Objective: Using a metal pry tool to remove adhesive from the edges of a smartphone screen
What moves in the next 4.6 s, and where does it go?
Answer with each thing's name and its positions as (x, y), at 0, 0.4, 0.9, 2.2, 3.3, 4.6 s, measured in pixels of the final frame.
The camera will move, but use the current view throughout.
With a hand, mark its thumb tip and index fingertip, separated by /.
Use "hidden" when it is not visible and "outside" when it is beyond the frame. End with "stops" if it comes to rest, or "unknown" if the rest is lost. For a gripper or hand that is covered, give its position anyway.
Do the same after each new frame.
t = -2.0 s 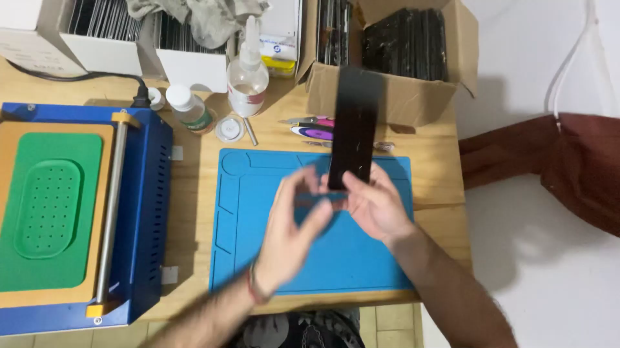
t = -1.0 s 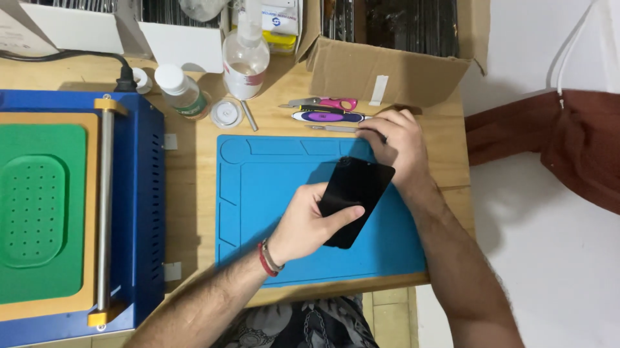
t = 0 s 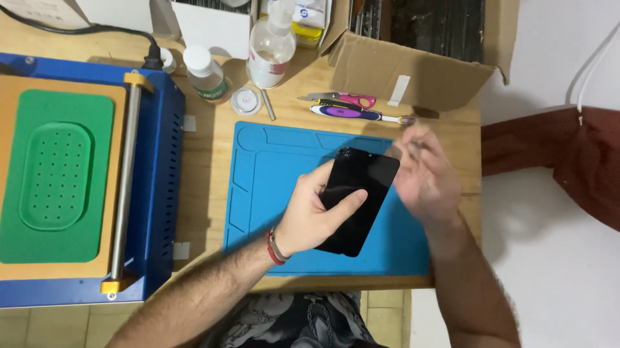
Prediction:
black smartphone screen: (356, 201) (361, 208) (361, 208) (360, 210) (378, 222) (363, 216)
metal scalpel pry tool: (417, 147) (437, 182) (441, 196) (440, 186) (441, 174) (438, 187)
left hand: (362, 189)/(359, 186) (339, 172)/(347, 179) (337, 175)/(343, 174) (333, 175)/(342, 182) (335, 188)/(332, 201) (332, 179)/(330, 189)
right hand: (420, 148)/(408, 141) (388, 182)/(405, 201) (387, 191)/(396, 207) (386, 192)/(392, 206) (391, 190)/(415, 205) (384, 191)/(399, 208)

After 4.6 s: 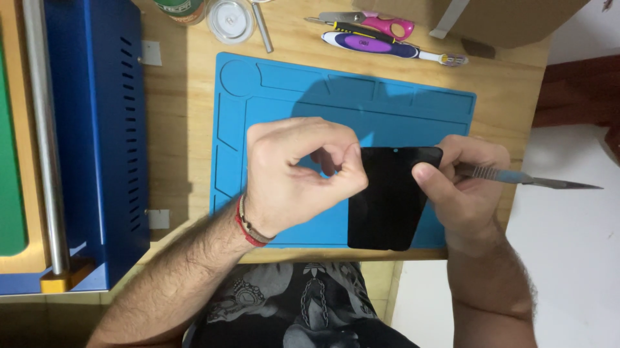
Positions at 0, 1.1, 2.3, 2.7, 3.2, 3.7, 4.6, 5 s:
black smartphone screen: (389, 197) (394, 177) (394, 113) (318, 123) (295, 97) (310, 104) (312, 141) (316, 118)
metal scalpel pry tool: (518, 178) (532, 162) (498, 97) (421, 145) (481, 100) (498, 101) (510, 136) (501, 131)
left hand: (352, 149)/(349, 165) (367, 144)/(372, 152) (398, 153)/(408, 160) (391, 158)/(402, 124) (363, 131)/(367, 106) (376, 149)/(387, 151) (384, 188)/(394, 172) (379, 170)/(390, 144)
right hand: (417, 162)/(434, 185) (437, 160)/(454, 180) (455, 100)/(445, 101) (365, 159)/(355, 142) (490, 97)/(488, 66) (532, 142)/(532, 107) (515, 139)/(489, 130) (500, 125)/(471, 133)

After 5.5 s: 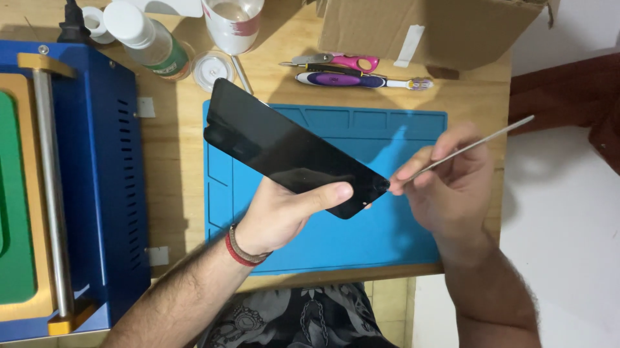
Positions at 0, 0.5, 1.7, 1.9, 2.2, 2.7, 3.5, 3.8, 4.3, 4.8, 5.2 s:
metal scalpel pry tool: (461, 151) (477, 154) (475, 155) (477, 158) (480, 159) (479, 158) stops
left hand: (350, 193)/(357, 166) (351, 178)/(353, 194) (354, 175)/(350, 197) (354, 176)/(357, 194) (351, 176)/(352, 196) (352, 177)/(359, 190) (351, 179)/(346, 194) (349, 179)/(339, 198) (350, 176)/(348, 183) (353, 175)/(353, 192) (352, 177)/(349, 191)
right hand: (423, 179)/(439, 164) (418, 165)/(428, 157) (408, 156)/(422, 156) (408, 157)/(423, 158) (411, 159)/(424, 158) (409, 159)/(424, 157) (409, 158)/(425, 158) (407, 157)/(420, 158) (409, 156)/(418, 157) stops

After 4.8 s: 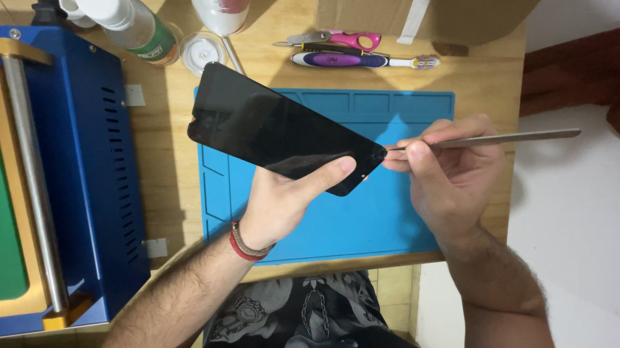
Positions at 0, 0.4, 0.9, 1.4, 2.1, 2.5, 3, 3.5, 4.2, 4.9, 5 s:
black smartphone screen: (282, 130) (283, 135) (283, 134) (283, 134) (283, 133) (276, 131) (280, 127) (283, 137) (277, 130) (281, 142) (282, 143)
metal scalpel pry tool: (483, 140) (485, 143) (485, 143) (485, 142) (475, 139) (420, 123) (415, 121) (457, 134) (394, 171) (392, 153) (391, 155)
left hand: (353, 163)/(353, 181) (352, 165)/(349, 180) (353, 164)/(349, 181) (351, 163)/(341, 185) (353, 163)/(362, 172) (347, 154)/(346, 162) (346, 154)/(343, 148) (354, 170)/(350, 184) (347, 159)/(347, 152) (347, 187)/(348, 186) (346, 192)/(352, 179)
right hand: (415, 140)/(424, 141) (417, 141)/(427, 139) (416, 140)/(427, 138) (416, 140)/(428, 138) (410, 140)/(419, 139) (393, 132)/(396, 132) (392, 127)/(397, 132) (432, 152)/(404, 153) (393, 136)/(378, 144) (364, 143)/(361, 151) (355, 152)/(362, 156)

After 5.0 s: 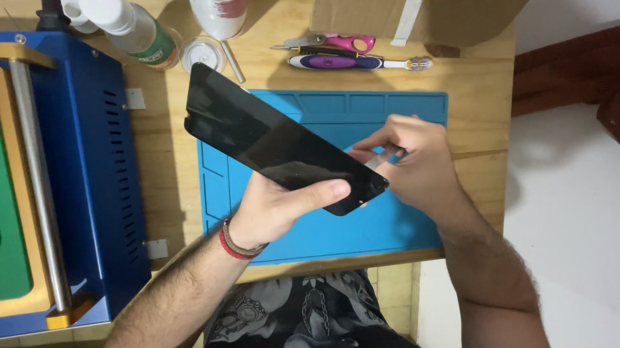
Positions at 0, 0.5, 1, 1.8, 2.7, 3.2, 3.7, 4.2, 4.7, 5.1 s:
black smartphone screen: (281, 143) (281, 136) (280, 135) (278, 131) (278, 134) (283, 111) (286, 111) (286, 109) (283, 109) (274, 120)
metal scalpel pry tool: (387, 154) (412, 153) (465, 146) (477, 130) (478, 134) (463, 130) (468, 129) (463, 127) (458, 125) (457, 127)
left hand: (343, 189)/(350, 177) (347, 185)/(354, 161) (348, 171)/(349, 168) (347, 165)/(350, 161) (349, 168)/(345, 171) (346, 161)/(333, 177) (348, 163)/(333, 178) (346, 160)/(311, 186) (346, 157)/(315, 182) (345, 160)/(339, 167)
right hand: (352, 151)/(359, 156) (358, 143)/(365, 140) (476, 108)/(392, 104) (410, 149)/(416, 144) (398, 143)/(414, 145) (386, 148)/(403, 147) (389, 151)/(404, 148) (386, 150)/(398, 149) (382, 150)/(397, 149) (391, 142)/(407, 142)

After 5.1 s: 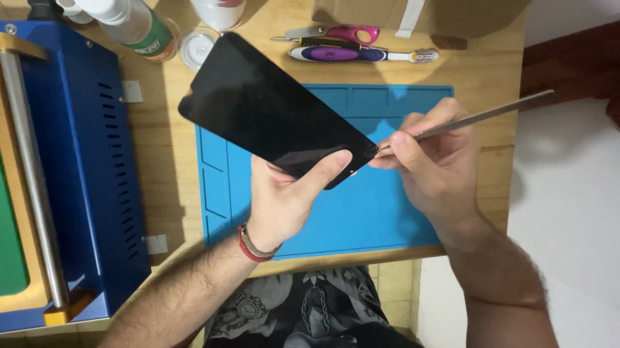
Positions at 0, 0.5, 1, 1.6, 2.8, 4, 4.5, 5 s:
left hand: (348, 154)/(342, 161) (343, 150)/(342, 158) (343, 143)/(336, 161) (346, 149)/(342, 158) (341, 143)/(341, 156) (345, 146)/(348, 159) stops
right hand: (396, 135)/(412, 136) (377, 147)/(393, 142) (405, 127)/(411, 128) (401, 130)/(410, 133) (403, 127)/(410, 132) (410, 127)/(417, 129) (400, 131)/(413, 134) (392, 136)/(410, 135)

